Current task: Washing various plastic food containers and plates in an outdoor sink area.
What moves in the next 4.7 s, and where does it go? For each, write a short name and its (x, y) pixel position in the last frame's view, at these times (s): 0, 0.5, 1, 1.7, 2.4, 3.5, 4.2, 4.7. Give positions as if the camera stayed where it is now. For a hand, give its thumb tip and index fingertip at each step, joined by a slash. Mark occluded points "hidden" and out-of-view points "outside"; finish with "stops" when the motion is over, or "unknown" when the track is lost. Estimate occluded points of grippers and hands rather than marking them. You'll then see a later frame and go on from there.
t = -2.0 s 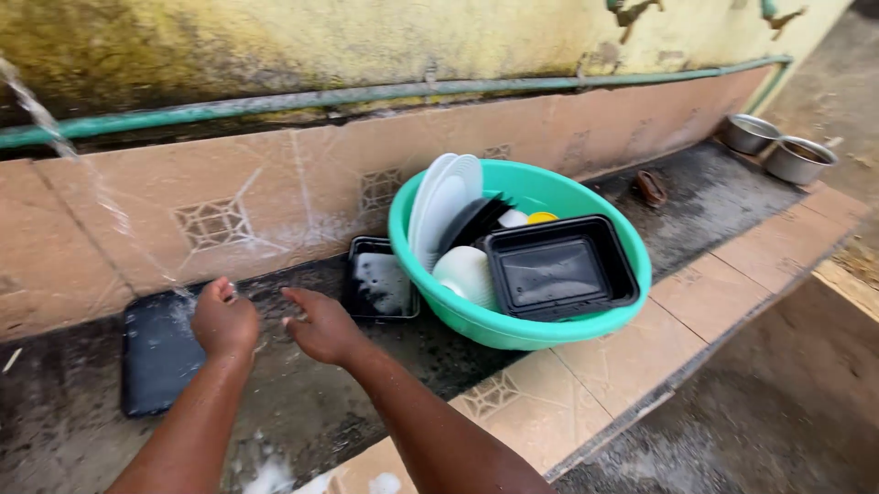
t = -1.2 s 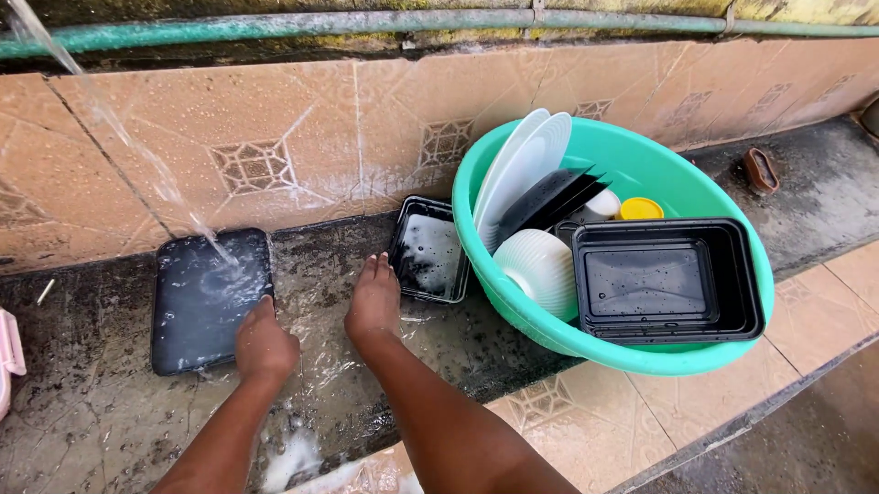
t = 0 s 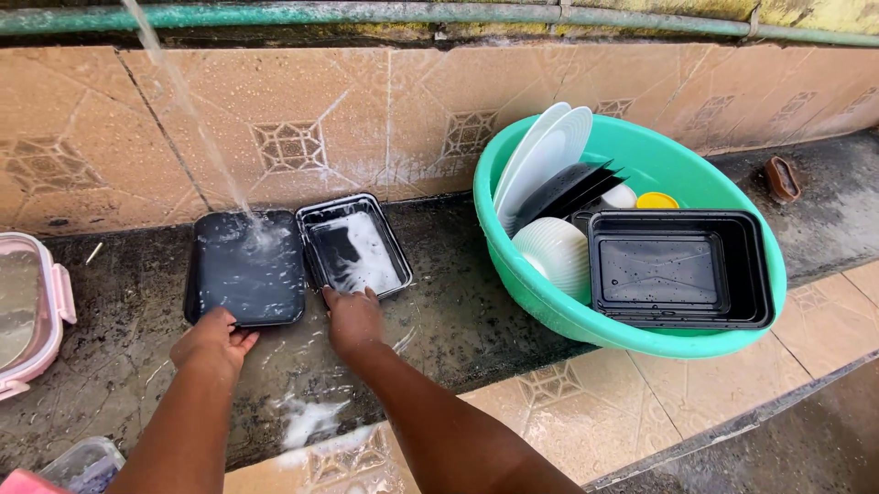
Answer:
deep black plastic food container: (247, 268) (186, 274) (67, 250) (202, 208) (238, 217) (245, 241) (232, 208) (232, 235)
shallow black plastic tray: (353, 248) (315, 249) (231, 264) (239, 280) (227, 273) stops
left hand: (232, 313)/(228, 318) (163, 326)/(156, 321) (66, 283)/(66, 309) (192, 282)/(199, 271) (206, 271)/(215, 271) (195, 288)/(191, 292) (157, 239)/(134, 254) (171, 277)/(208, 291)
right hand: (335, 311)/(324, 283) (306, 317)/(293, 293) (242, 323)/(213, 298) (268, 318)/(277, 314) (273, 331)/(275, 290) (312, 274)/(318, 253) (288, 246)/(283, 247) (294, 193)/(344, 146)

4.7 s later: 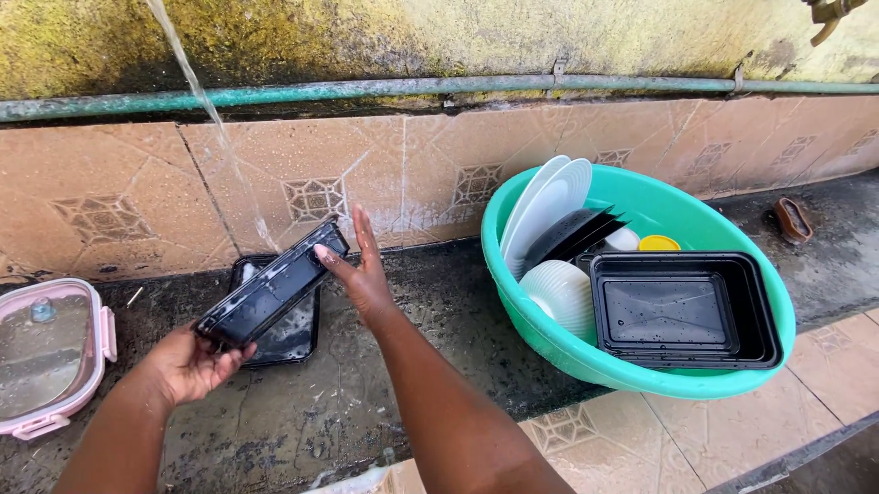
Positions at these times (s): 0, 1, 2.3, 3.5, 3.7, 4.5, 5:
deep black plastic food container: (272, 285) (247, 256) (269, 254) (292, 251) (303, 250) (275, 255) (228, 242)
left hand: (212, 323)/(243, 337) (247, 168)/(255, 175) (230, 169)/(228, 176) (248, 156)/(254, 171) (252, 151)/(264, 166) (244, 150)/(243, 160) (234, 121)/(240, 134)
right hand: (324, 247)/(369, 204) (253, 245)/(293, 219) (349, 233)/(325, 242) (363, 259)/(325, 262) (363, 262)/(322, 265) (373, 229)/(349, 232) (295, 206)/(284, 214)

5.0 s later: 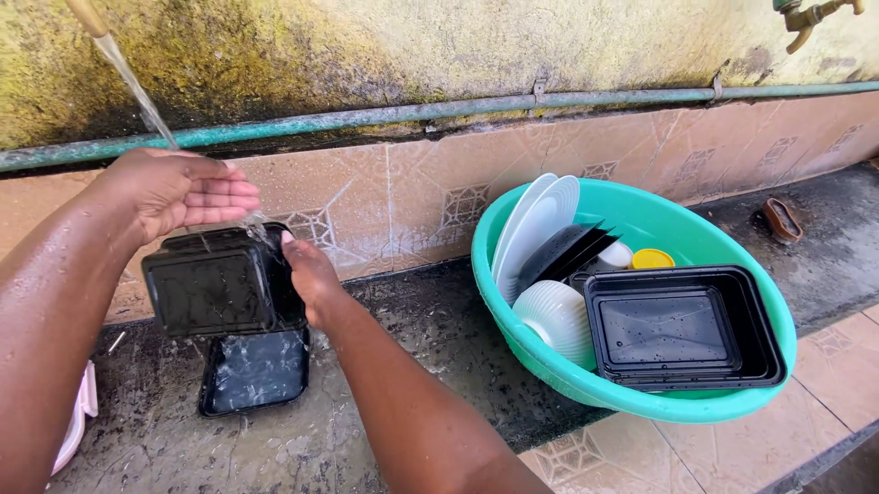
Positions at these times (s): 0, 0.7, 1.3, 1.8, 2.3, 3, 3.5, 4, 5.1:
deep black plastic food container: (222, 281) (244, 258) (212, 255) (221, 267) (227, 277) (264, 255) (214, 256) (261, 302) (283, 318)
left hand: (222, 163)/(229, 175) (215, 153)/(221, 166) (203, 135)/(208, 149) (206, 149)/(207, 163) (213, 149)/(223, 163) (224, 276)/(229, 280) (205, 297)/(219, 288) (229, 316)/(241, 311) (250, 345)/(255, 339)
right hand: (289, 240)/(278, 249) (242, 200)/(236, 204) (227, 196)/(222, 194) (259, 184)/(261, 203) (209, 241)/(222, 234) (246, 335)/(237, 319) (247, 323)/(235, 320) (291, 365)/(289, 329) (339, 325)/(325, 339)

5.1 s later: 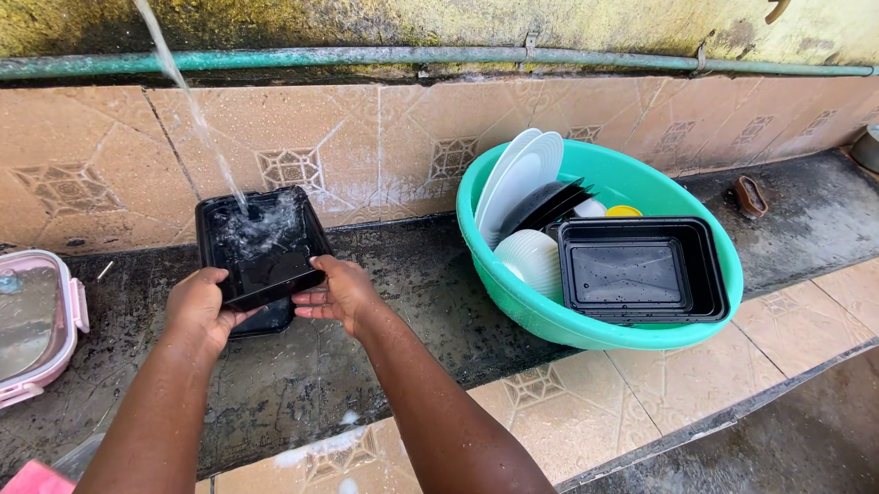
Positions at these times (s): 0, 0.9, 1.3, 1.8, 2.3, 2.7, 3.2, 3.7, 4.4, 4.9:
deep black plastic food container: (261, 247) (254, 262) (255, 262) (237, 229) (263, 253) (227, 242) (203, 238) (229, 251) (249, 237) (219, 248)
left hand: (227, 272)/(232, 269) (205, 279)/(205, 269) (204, 281)/(211, 271) (208, 265)/(205, 239) (219, 268)/(244, 262) (229, 269)/(228, 255) (206, 268)/(196, 244) (225, 297)/(214, 263) (218, 265)/(228, 251) (215, 290)/(200, 263)
right hand: (317, 254)/(303, 269) (319, 254)/(324, 267) (317, 254)/(315, 270) (302, 274)/(303, 258) (315, 247)/(310, 253) (328, 268)/(316, 278) (337, 278)/(317, 288) (336, 272)/(309, 281) stops

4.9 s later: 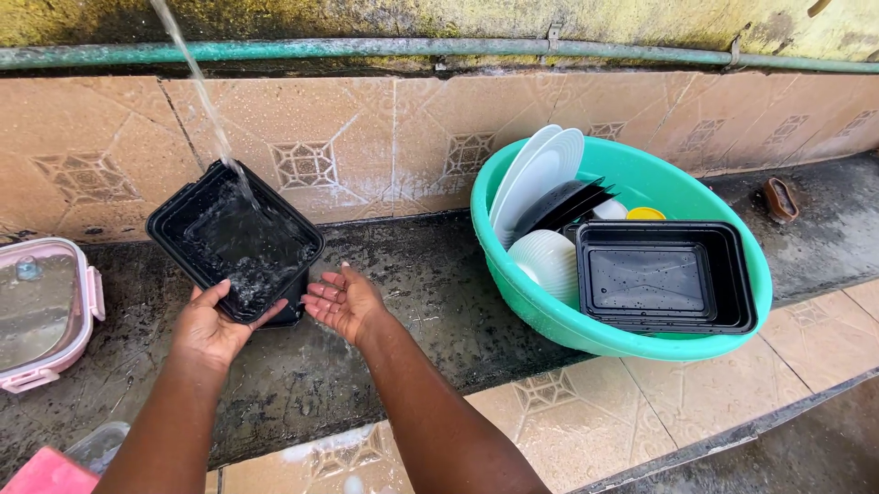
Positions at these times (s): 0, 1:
right hand: (345, 265)/(322, 276) (300, 275)/(320, 252)

